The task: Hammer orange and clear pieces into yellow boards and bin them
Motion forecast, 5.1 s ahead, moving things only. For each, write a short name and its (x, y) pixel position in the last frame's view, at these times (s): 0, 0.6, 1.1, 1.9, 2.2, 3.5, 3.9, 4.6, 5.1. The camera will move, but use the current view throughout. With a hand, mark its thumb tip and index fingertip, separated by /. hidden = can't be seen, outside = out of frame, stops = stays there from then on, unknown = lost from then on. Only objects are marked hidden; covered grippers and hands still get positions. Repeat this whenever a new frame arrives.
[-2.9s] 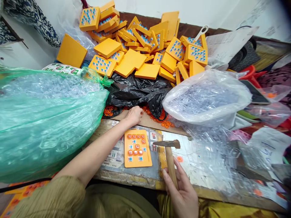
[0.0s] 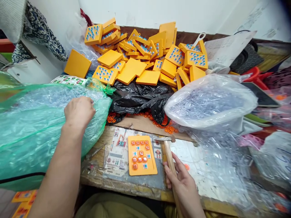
wooden-handled hammer: (170, 161) (172, 161) (153, 167) (160, 152) (158, 152) stops
yellow board with orange buttons: (142, 155) (142, 155) (142, 155) (142, 155) (139, 155) (137, 158) (139, 162) (141, 161) (141, 162)
orange plastic ring: (135, 167) (135, 167) (135, 167) (135, 167) (134, 166) (132, 177) hidden hidden hidden
left hand: (94, 104)/(94, 103) (125, 127)/(127, 125) (131, 153)/(139, 154) (132, 150)/(125, 137) (139, 148)/(134, 140) (138, 159)/(132, 146) (141, 168)/(135, 154) (143, 170)/(135, 153) (144, 168)/(137, 152)
right hand: (166, 163)/(171, 153) (168, 169)/(173, 157) (159, 186)/(156, 167) (161, 162)/(155, 150) (156, 164)/(149, 153) (147, 163)/(147, 159) (149, 168)/(158, 162) (152, 172)/(157, 167) (153, 167)/(160, 159)

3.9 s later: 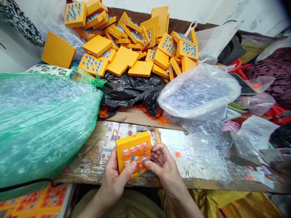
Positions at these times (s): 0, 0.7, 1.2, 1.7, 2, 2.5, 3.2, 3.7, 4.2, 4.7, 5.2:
yellow board with orange buttons: (134, 155) (136, 154) (137, 154) (138, 154) (137, 150) (135, 149) (140, 156) (140, 157) (139, 161) (139, 161) (141, 163)
orange plastic ring: hidden hidden hidden (127, 167) (130, 164) (128, 165) (129, 170) (129, 173) (129, 175) hidden hidden
long clear plastic cap: hidden hidden hidden (186, 127) (147, 165) (141, 164) (146, 173) (144, 173) (142, 177) (141, 178) (144, 183)
clear plastic cap: hidden hidden hidden hidden hidden hidden (190, 137) (178, 133) (136, 151) (137, 154) (140, 161)
left hand: (136, 160)/(130, 148) (139, 163)/(131, 146) (140, 161)/(133, 145) (132, 150)/(131, 141) (141, 170)/(133, 137) (144, 165)/(131, 143) (146, 172)/(135, 146) (130, 150)/(131, 141) (131, 149)/(135, 141) (135, 151)/(136, 145) (135, 157)/(135, 150)
right hand: (145, 160)/(153, 152) (148, 163)/(153, 158) (149, 158)/(155, 149) (188, 128)/(185, 127) (158, 161)/(149, 158) (147, 163)/(151, 148) (192, 139)/(187, 137) (179, 134)/(176, 133) (148, 159)/(134, 156) (148, 158)/(142, 158) (144, 158)/(146, 140)

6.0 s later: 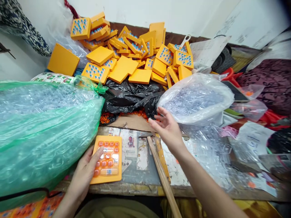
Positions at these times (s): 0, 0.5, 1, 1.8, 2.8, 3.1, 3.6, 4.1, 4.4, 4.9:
wooden-handled hammer: (158, 163) (158, 163) (158, 163) (169, 157) (171, 158) (158, 161) (164, 157) (170, 158) (169, 158) (155, 162)
yellow board with orange buttons: (107, 159) (103, 156) (99, 151) stops
yellow board with blue switches: (140, 76) (139, 74) (144, 96) (142, 161) stops
orange plastic ring: (96, 173) (92, 167) (88, 163) stops
long clear plastic cap: (109, 171) (104, 167) (99, 162) stops
clear plastic cap: (108, 150) (104, 145) (99, 140) hidden hidden hidden hidden hidden hidden hidden
orange plastic ring: hidden hidden hidden hidden hidden hidden hidden hidden (138, 123) (138, 146)
right hand: (149, 119)/(155, 106) (141, 81)/(142, 75) (149, 105)/(146, 105) (165, 165)/(163, 154) (165, 166)/(167, 156) (165, 180)/(162, 163) (165, 171)/(164, 156) (167, 164)/(170, 151) (166, 167)/(169, 153) (165, 182)/(159, 164)

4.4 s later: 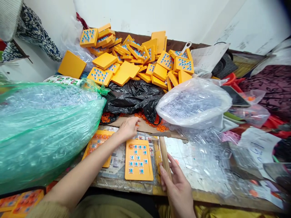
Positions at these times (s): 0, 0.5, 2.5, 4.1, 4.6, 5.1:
wooden-handled hammer: (165, 157) (150, 160) (170, 159) (176, 161) (172, 165) (166, 169)
orange plastic ring: (138, 124) (136, 145) stops
orange plastic ring: hidden hidden hidden hidden (147, 142) (145, 151)
left hand: (136, 128)/(140, 124) (133, 148)/(139, 136) (147, 120)/(146, 117) (144, 126)/(147, 126) (147, 142)/(149, 141) (146, 153)/(147, 153)
right hand: (162, 166)/(166, 154) (159, 180)/(153, 162) (165, 166)/(171, 155) (171, 173)/(180, 161) (169, 181)/(175, 166) (170, 193)/(169, 174)

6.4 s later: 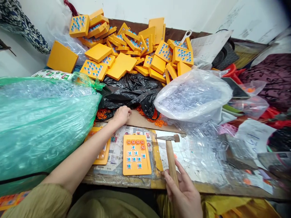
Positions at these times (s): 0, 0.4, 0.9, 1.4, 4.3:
wooden-handled hammer: (171, 159) (170, 161) (154, 166) (173, 156) hidden
orange plastic ring: hidden (133, 121) (136, 152) stops
left hand: (134, 114)/(133, 110) (134, 122)/(136, 119) (135, 153)/(137, 139) (146, 125)/(148, 128) (133, 159)/(138, 142)
right hand: (166, 171)/(174, 158) (166, 176)/(173, 161) (164, 193)/(157, 174) (166, 165)/(177, 152) unknown

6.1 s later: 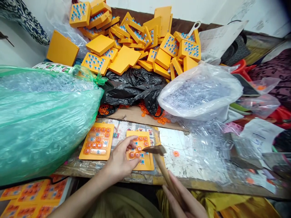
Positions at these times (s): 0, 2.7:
right hand: (167, 185)/(168, 168) (172, 196)/(167, 176)

